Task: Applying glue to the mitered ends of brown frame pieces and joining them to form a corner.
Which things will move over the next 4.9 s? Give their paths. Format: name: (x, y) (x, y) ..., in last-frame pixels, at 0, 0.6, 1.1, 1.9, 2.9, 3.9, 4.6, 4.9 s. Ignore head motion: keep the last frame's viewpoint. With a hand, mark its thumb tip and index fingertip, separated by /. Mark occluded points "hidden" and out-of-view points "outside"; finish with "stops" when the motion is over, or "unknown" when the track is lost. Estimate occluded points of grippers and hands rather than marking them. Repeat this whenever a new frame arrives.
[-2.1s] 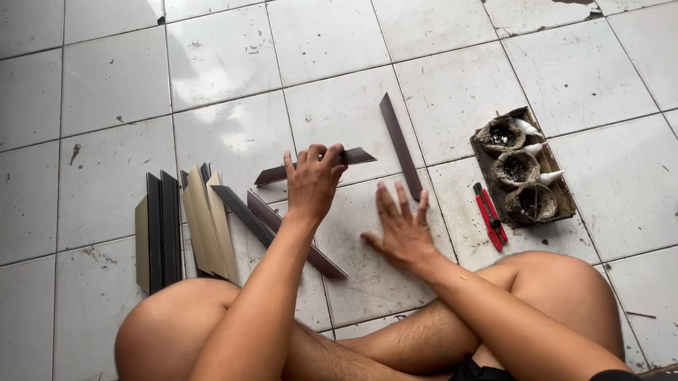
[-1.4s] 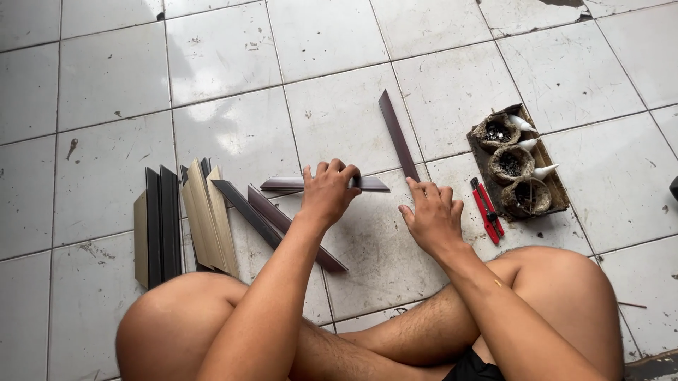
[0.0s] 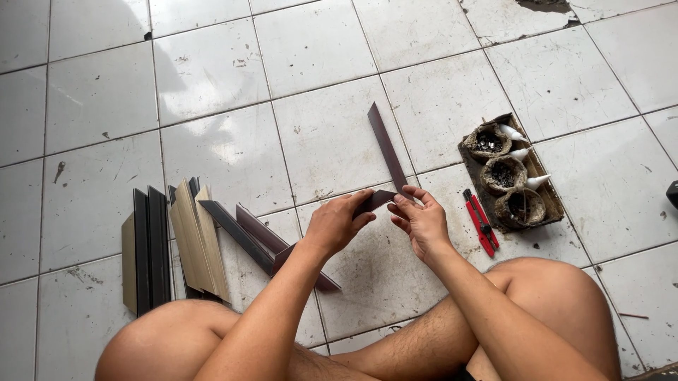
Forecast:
brown mitered frame piece: (335, 225) (329, 228) (326, 210) (302, 212) (302, 212) (304, 219) stops
brown mitered frame piece: (390, 157) (390, 157) (390, 157) (363, 174) (352, 185) (373, 171) (376, 176) (377, 178)
left hand: (371, 216)/(372, 192) (369, 226)/(368, 204) (361, 216)/(361, 198) (370, 188)/(361, 193) (369, 209)/(362, 209) (356, 239)/(355, 224) stops
right hand: (397, 198)/(406, 190) (375, 215)/(382, 201) (393, 220)/(382, 191) (364, 220)/(378, 217) (371, 216)/(387, 211) (380, 219)/(388, 217) (375, 223)/(379, 241) (376, 225)/(382, 245)

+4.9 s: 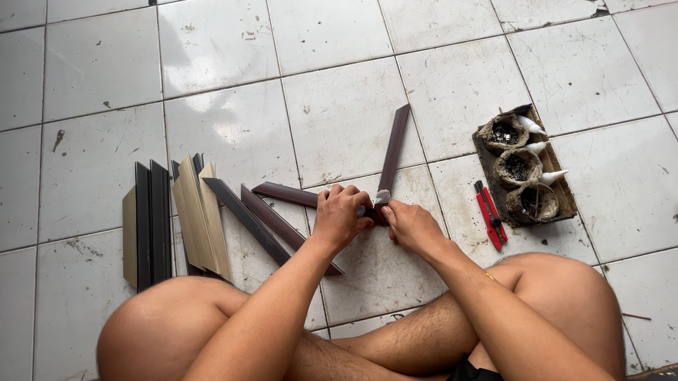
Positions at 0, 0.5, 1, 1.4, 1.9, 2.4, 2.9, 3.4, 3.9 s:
left hand: (367, 221)/(365, 210) (367, 221)/(365, 210) (365, 221)/(367, 207) (366, 220)/(362, 207) (369, 222)/(370, 205) (369, 220)/(371, 205) (366, 220)/(383, 203) (368, 219)/(378, 213) (369, 219)/(381, 212)

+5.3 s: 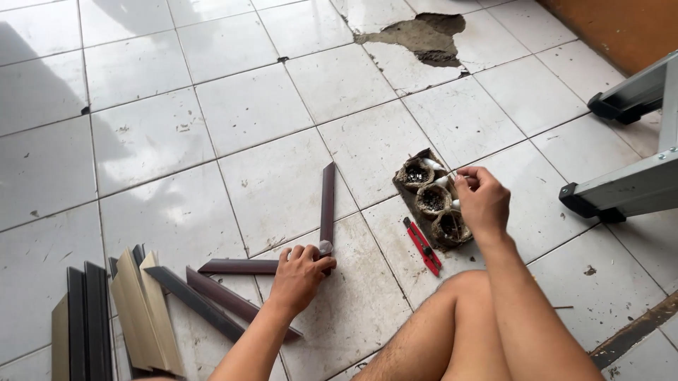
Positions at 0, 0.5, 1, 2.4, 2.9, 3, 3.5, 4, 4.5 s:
small white glue bottle: (442, 181) (442, 181) (455, 181) (355, 249) (354, 262) (355, 262) (348, 276) stops
right hand: (459, 181)/(458, 176) (454, 187)/(462, 174) (456, 178)/(453, 178) (347, 257)/(347, 238) (349, 273)/(347, 263) (352, 270)/(348, 263) (351, 287)/(355, 282) stops

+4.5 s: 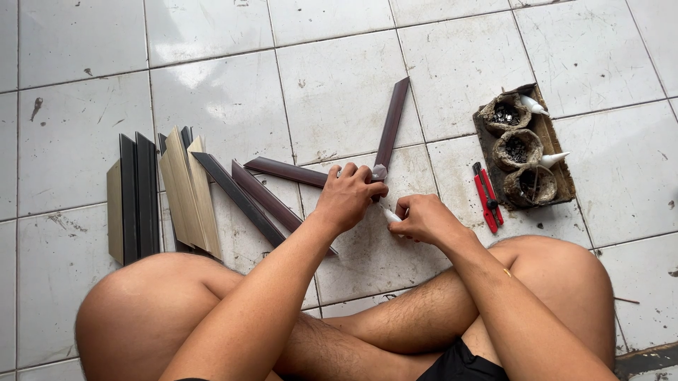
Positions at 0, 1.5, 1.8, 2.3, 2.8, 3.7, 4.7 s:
small white glue bottle: (393, 217) (393, 217) (393, 216) (398, 217) (428, 169) stops
right hand: (394, 230)/(406, 227) (390, 226)/(402, 227) (390, 225)/(402, 227) (395, 228)/(407, 227) (425, 179)/(428, 165) (378, 204)/(380, 183) (399, 194)/(405, 222)

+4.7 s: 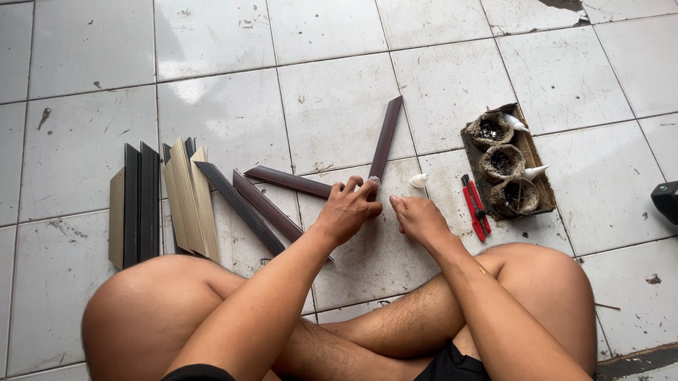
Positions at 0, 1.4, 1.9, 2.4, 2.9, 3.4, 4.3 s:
brown mitered frame piece: (308, 187) (316, 192) (315, 175) (327, 116) (325, 121) (323, 109) (329, 110)
brown mitered frame piece: (381, 151) (393, 160) (397, 156) (452, 150) (465, 169) (459, 219) (432, 244)
left hand: (369, 208)/(371, 214) (374, 158)/(379, 198) (357, 186)/(342, 189) (372, 173)/(359, 165) (368, 179)/(350, 157) (367, 206)/(369, 149) (353, 199)/(358, 166)
right hand: (394, 201)/(400, 228) (384, 182)/(374, 195) (378, 186)/(376, 197) (388, 178)/(388, 179) (376, 186)/(378, 179) (370, 192)/(379, 188) (371, 223)/(369, 188)

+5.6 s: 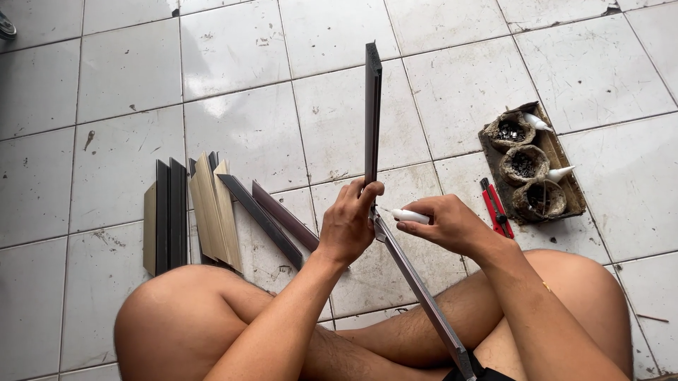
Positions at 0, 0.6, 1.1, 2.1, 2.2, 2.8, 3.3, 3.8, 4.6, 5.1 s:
brown mitered frame piece: (421, 292) (420, 296) (421, 297) (423, 296) (423, 295) (428, 291) (428, 290) (428, 290) (431, 290) (441, 280)
small white glue bottle: (410, 216) (406, 214) (405, 215) (433, 198) (435, 194) (420, 199) stops
right hand: (405, 228)/(399, 220) (403, 226)/(398, 218) (400, 227)/(398, 221) (421, 202)/(418, 199) (424, 201)/(422, 192) (416, 209)/(410, 194) stops

